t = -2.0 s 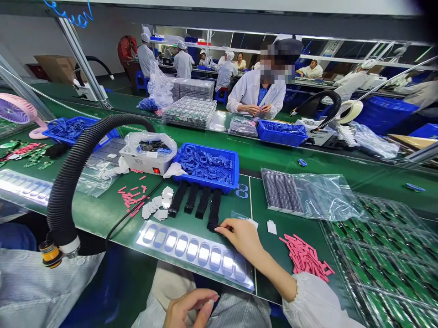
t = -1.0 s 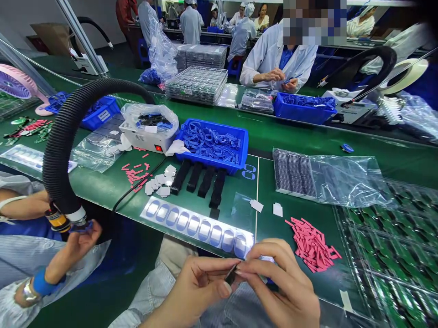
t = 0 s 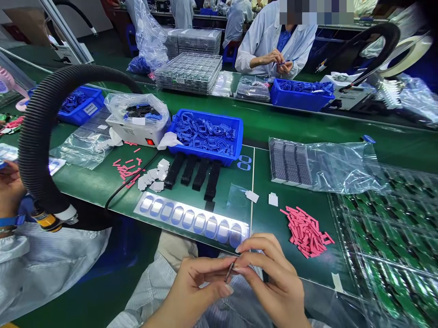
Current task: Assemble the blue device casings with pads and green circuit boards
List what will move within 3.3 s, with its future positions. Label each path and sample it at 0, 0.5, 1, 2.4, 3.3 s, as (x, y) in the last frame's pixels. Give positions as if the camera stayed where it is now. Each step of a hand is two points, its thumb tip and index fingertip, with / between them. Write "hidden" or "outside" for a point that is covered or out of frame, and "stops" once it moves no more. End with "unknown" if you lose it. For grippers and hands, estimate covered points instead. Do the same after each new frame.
small dark screen panel: (229, 272) (224, 245) (215, 252) (218, 280) (260, 252)
left hand: (233, 287)/(235, 260) (224, 245)/(226, 235) (214, 255)/(214, 233) (219, 294)/(227, 268) (221, 257)/(224, 242)
right hand: (240, 257)/(237, 267) (270, 249)/(271, 251) (235, 263)/(235, 240) (234, 262)/(228, 274) (271, 260)/(270, 263)

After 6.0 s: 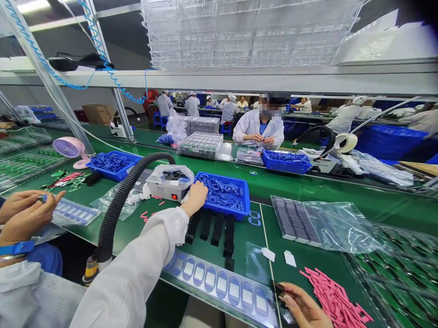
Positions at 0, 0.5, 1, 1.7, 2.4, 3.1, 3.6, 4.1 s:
small dark screen panel: (278, 293) (279, 285) (281, 274) (252, 273) (249, 285) (251, 295) (253, 302) (254, 306)
blue device casing: hidden (210, 198) (236, 244) (252, 273) (249, 285) (251, 295) (253, 302) (254, 307)
white tabbed pad: (268, 254) (268, 254) (268, 254) (268, 254) (268, 254) (269, 250) (272, 264) (264, 285)
left hand: (211, 194)/(209, 188) (214, 202)/(213, 202) (228, 238)/(237, 236) (240, 267)/(254, 254) (244, 290)/(246, 274) unknown

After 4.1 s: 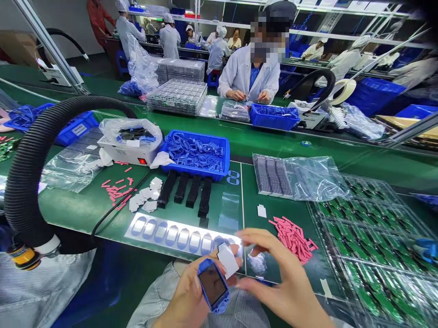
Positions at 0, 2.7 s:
small dark screen panel: (213, 284) (217, 297)
blue device casing: (213, 285) (217, 298)
white tabbed pad: (227, 260) (233, 280)
left hand: (200, 278)/(226, 274) (207, 286)/(215, 280)
right hand: (232, 275)/(237, 244) (255, 302)/(231, 285)

